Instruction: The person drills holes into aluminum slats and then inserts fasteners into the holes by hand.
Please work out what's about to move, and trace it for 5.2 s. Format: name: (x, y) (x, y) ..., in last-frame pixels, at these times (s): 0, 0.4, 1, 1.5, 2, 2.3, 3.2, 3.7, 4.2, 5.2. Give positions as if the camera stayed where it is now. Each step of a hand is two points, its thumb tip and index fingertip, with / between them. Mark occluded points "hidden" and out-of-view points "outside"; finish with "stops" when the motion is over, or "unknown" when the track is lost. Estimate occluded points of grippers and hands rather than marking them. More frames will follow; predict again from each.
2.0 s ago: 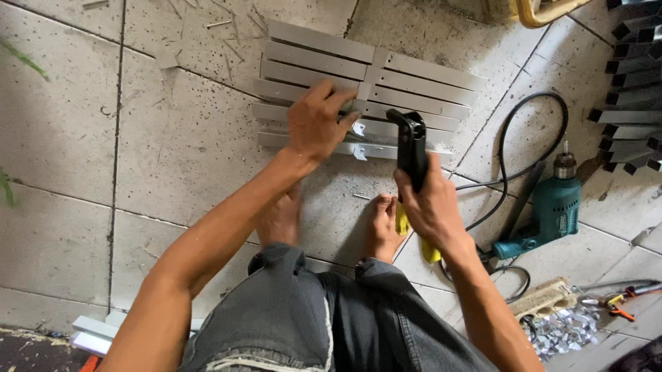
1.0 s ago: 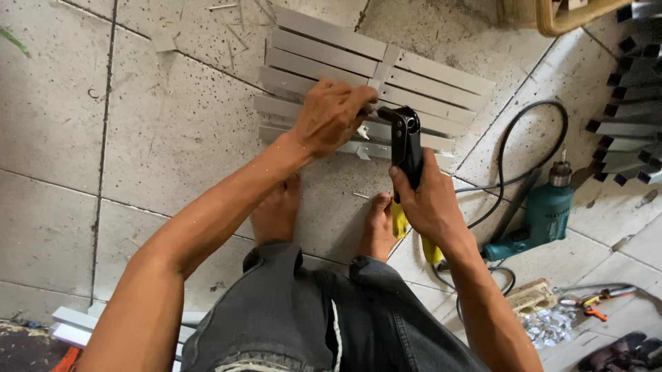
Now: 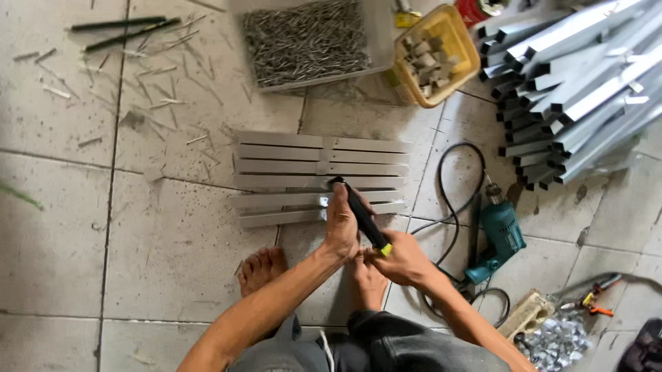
black hand riveter with yellow grips: (365, 220) (372, 233) (371, 226) (365, 222) (366, 220) (375, 228) (339, 258) (333, 246) (333, 230) (390, 260)
small silver blind rivet: hidden hidden hidden hidden hidden hidden hidden hidden (385, 223) (360, 206)
left hand: (335, 179)/(367, 203) (336, 188)/(359, 198) (334, 183)/(363, 201) (337, 183)/(361, 200) (342, 184)/(360, 182) (353, 187)/(378, 186) (343, 273)/(329, 258) (339, 265)/(327, 250) (348, 255)/(333, 239) (410, 282)/(394, 256)
right hand: (365, 254)/(374, 250) (376, 265)/(384, 248) (375, 267)/(384, 249) (373, 263)/(383, 258) (363, 252)/(376, 251) (364, 262)/(375, 270) (317, 40)/(314, 38) (316, 41)/(310, 43) (389, 216)/(390, 205) (380, 297)/(382, 292)

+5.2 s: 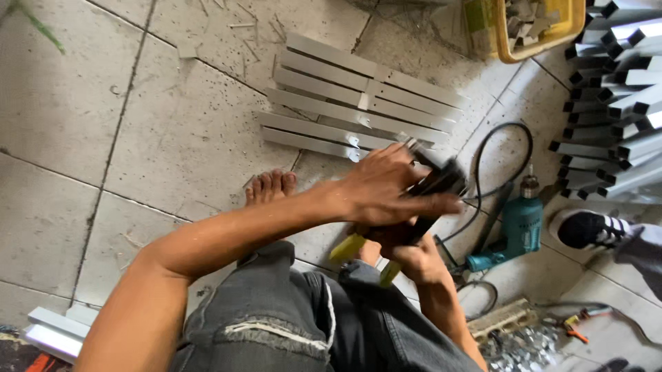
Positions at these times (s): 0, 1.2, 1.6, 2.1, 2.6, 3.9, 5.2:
black hand riveter with yellow grips: (419, 205) (414, 159) (404, 152) (412, 140) (407, 146) (406, 148) (394, 141)
small silver blind rivet: (404, 138) (386, 100) (373, 97) hidden hidden hidden hidden
left hand: (456, 215)/(431, 196) (365, 109)/(371, 105) (367, 90)/(374, 85) (374, 89)/(377, 72) (394, 90)/(413, 120) (395, 100)/(409, 123) (387, 173)/(377, 156)
right hand: (388, 245)/(391, 241) (400, 171)/(402, 172) (395, 164)/(394, 166) (405, 159)/(409, 156) (394, 167)/(405, 172) (397, 188)/(418, 201) outside

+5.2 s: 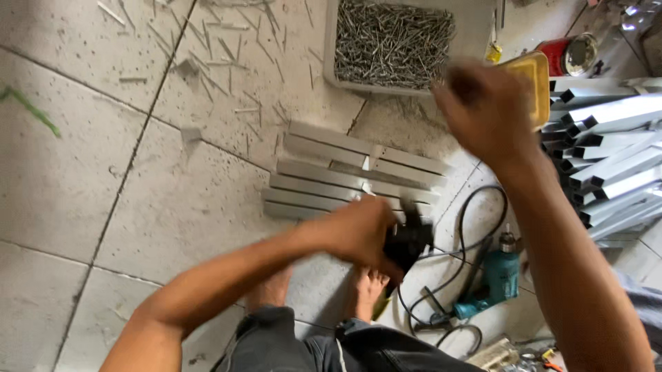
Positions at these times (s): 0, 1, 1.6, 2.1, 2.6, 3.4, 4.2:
black hand riveter with yellow grips: (401, 248) (338, 253) (341, 270) (318, 266) (325, 264) (327, 272) (459, 271)
small silver blind rivet: hidden hidden hidden hidden hidden (391, 268) (447, 204)
left hand: (397, 282)/(385, 260) (343, 274)/(330, 255) (340, 289)/(333, 268) (323, 285)/(311, 266) (336, 281)/(316, 266) (339, 288)/(335, 269) (378, 185)/(387, 173)
right hand: (431, 92)/(431, 79) (467, 151)/(464, 144) (454, 125)/(467, 105) (388, 56)/(389, 51) (424, 55)/(435, 51) (395, 267)/(388, 264) (436, 285)/(444, 257)

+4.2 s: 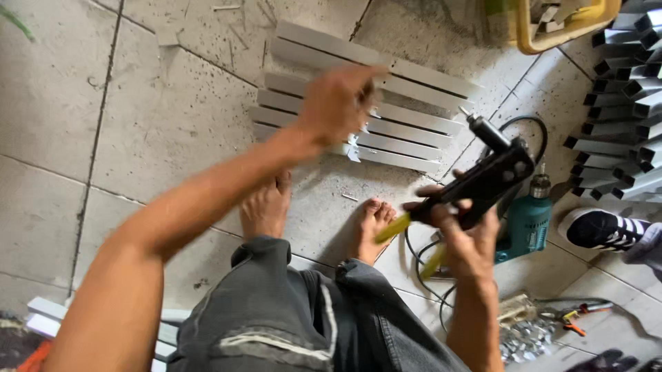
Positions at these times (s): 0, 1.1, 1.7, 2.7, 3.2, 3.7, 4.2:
black hand riveter with yellow grips: (471, 194) (434, 129) (423, 124) (405, 138) (407, 144) (405, 148) (405, 150)
small silver blind rivet: (464, 112) (397, 63) (384, 64) hidden hidden hidden hidden
left hand: (379, 91)/(390, 73) (384, 68)/(378, 69) (382, 60)/(372, 69) (423, 104)/(406, 121) (412, 88)/(418, 122) (404, 85)/(414, 119) (409, 93)/(417, 128)
right hand: (439, 209)/(454, 179) (423, 135)/(441, 134) (413, 128)/(433, 127) (388, 146)/(426, 87) (391, 182)/(394, 187) (394, 186)/(397, 192) (386, 197)/(392, 199)

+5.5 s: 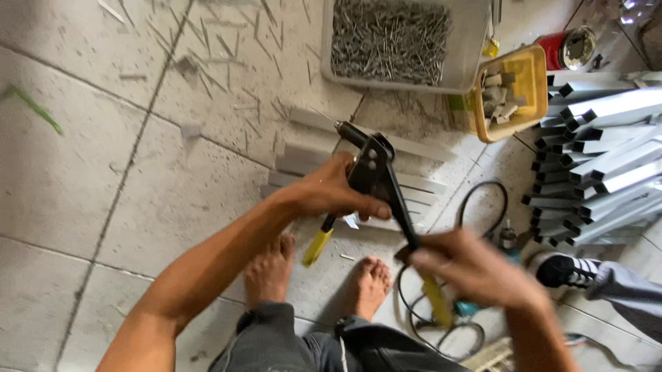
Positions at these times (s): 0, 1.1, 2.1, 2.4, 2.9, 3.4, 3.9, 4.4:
black hand riveter with yellow grips: (374, 196) (338, 239) (398, 274) (459, 263) (500, 217) (453, 189) (439, 184) (430, 176)
small silver blind rivet: hidden hidden (358, 238) (441, 195) (462, 151) (406, 139) (395, 138) hidden
left hand: (389, 216)/(377, 208) (337, 263)/(338, 241) (405, 287)/(386, 255) (430, 219)/(419, 207) (388, 153)/(393, 141) (395, 141)/(393, 136) (388, 140)/(389, 132) (418, 167)/(424, 168)
right hand: (412, 259)/(405, 270) (500, 14)/(507, 3) (375, 316)/(397, 213) (398, 267)/(404, 237) (462, 229)/(465, 211) (430, 193)/(436, 186) (421, 191)/(430, 184) (418, 184)/(434, 134)

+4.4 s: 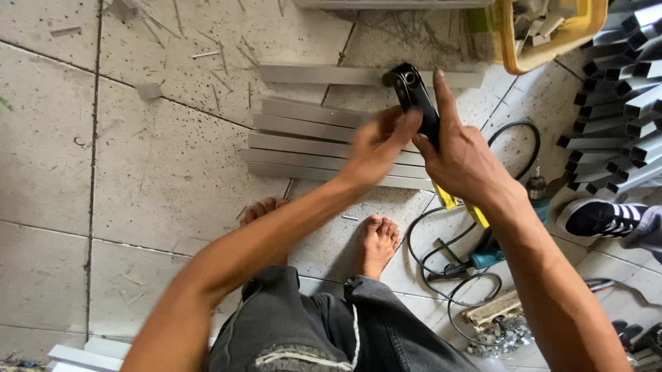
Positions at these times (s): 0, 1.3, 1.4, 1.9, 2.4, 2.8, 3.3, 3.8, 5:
black hand riveter with yellow grips: (428, 132) (431, 141) (428, 142) (430, 142) (428, 139) (482, 174) (427, 269) (422, 275) (422, 275)
aluminum slat: (372, 76) (372, 76) (372, 76) (372, 76) (372, 76) (372, 76) (381, 86) (388, 96) (400, 103)
aluminum slat: (357, 120) (357, 120) (357, 120) (357, 120) (357, 120) (357, 120) (357, 120) (357, 120) (376, 129)
left hand: (416, 118)/(426, 118) (419, 92)/(422, 86) (404, 89)/(434, 111) (400, 103)/(423, 114) (428, 81)/(423, 80) (491, 144)/(470, 171) (389, 107)/(384, 98) (380, 107)/(390, 106) (366, 134)/(370, 125)
right hand: (419, 139)/(441, 70) (435, 196)/(442, 207) (418, 198)/(447, 143) (442, 180)/(426, 192) (407, 173)/(422, 184) (463, 241)/(469, 263) (405, 300)/(409, 298) (425, 148)/(433, 124) (385, 139)/(387, 128)

